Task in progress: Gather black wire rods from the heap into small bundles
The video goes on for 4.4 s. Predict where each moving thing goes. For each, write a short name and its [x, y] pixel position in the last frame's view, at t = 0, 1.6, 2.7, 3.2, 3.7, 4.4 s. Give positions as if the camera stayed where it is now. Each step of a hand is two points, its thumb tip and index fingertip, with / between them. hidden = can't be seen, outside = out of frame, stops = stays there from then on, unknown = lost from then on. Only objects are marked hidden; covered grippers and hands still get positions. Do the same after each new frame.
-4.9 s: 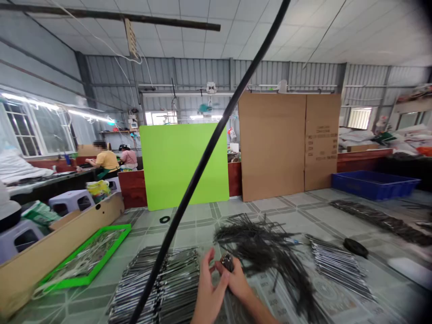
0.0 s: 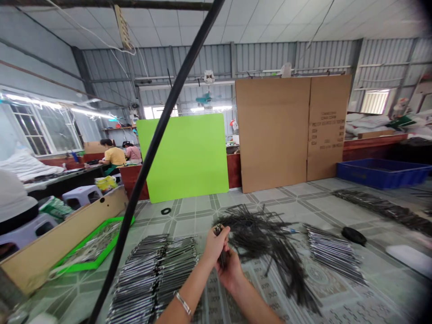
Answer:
bundle of black wire rods: [221, 246] [222, 248] [221, 245] [222, 240] [217, 236] [212, 247]
left hand: [231, 226]/[225, 237] [235, 226]/[229, 233] [232, 213]/[227, 221] [229, 203]/[225, 212] [202, 188]/[198, 197] [190, 211]/[190, 223]
right hand: [223, 246]/[223, 248] [221, 241]/[220, 245] [220, 243]/[219, 253] [225, 239]/[225, 253] [227, 238]/[227, 252] [215, 245]/[211, 253]

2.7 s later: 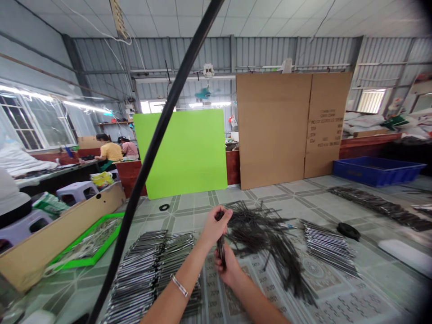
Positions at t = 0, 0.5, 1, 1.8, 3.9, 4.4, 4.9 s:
bundle of black wire rods: [221, 241] [222, 236] [217, 232] [212, 243] hidden [224, 281] [234, 273]
left hand: [233, 210]/[227, 217] [230, 199]/[225, 209] [203, 184]/[198, 194] [190, 208]/[190, 219] unknown
right hand: [219, 239]/[218, 249] [225, 235]/[224, 249] [226, 234]/[226, 247] [214, 241]/[210, 249] [184, 273]/[183, 256] [227, 308]/[218, 272] [237, 270]/[229, 262]

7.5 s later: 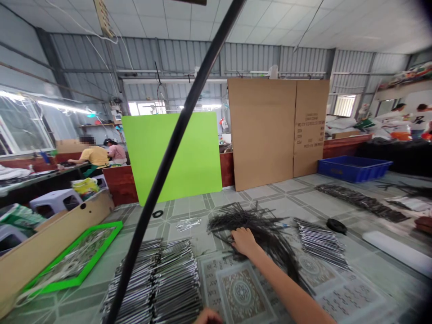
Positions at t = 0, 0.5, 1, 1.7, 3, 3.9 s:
single thin metal rod: hidden hidden hidden [225, 244] [205, 242] hidden
right hand: [234, 243]/[234, 239] [235, 247]/[233, 244] [235, 230]/[231, 230] [227, 231]/[225, 225] [220, 241]/[217, 240] [214, 246]/[211, 245]

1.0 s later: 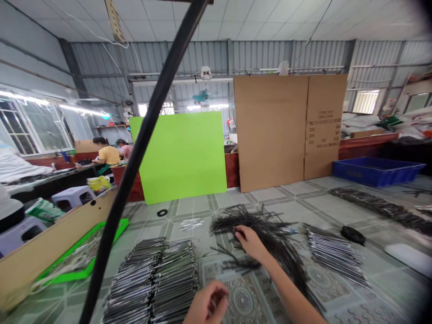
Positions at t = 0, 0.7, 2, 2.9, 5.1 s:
single thin metal rod: hidden [226, 248] [205, 244] hidden hidden
right hand: [238, 233]/[234, 233] [228, 234]/[227, 228] [220, 244]/[218, 244] [215, 249]/[212, 248] [186, 257]/[189, 260]

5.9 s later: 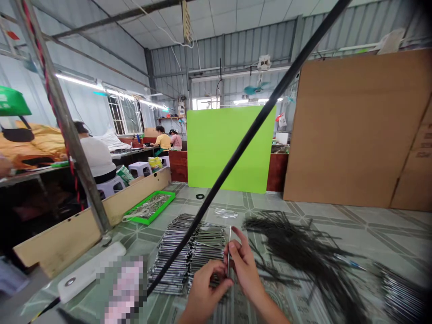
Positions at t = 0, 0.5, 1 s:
single thin metal rod: [229, 252] [225, 251] [214, 255]
left hand: [231, 281]/[227, 275] [217, 271]/[219, 272] [205, 267]/[202, 268]
right hand: [231, 242]/[232, 230] [229, 245]/[233, 230] [229, 242]/[226, 241]

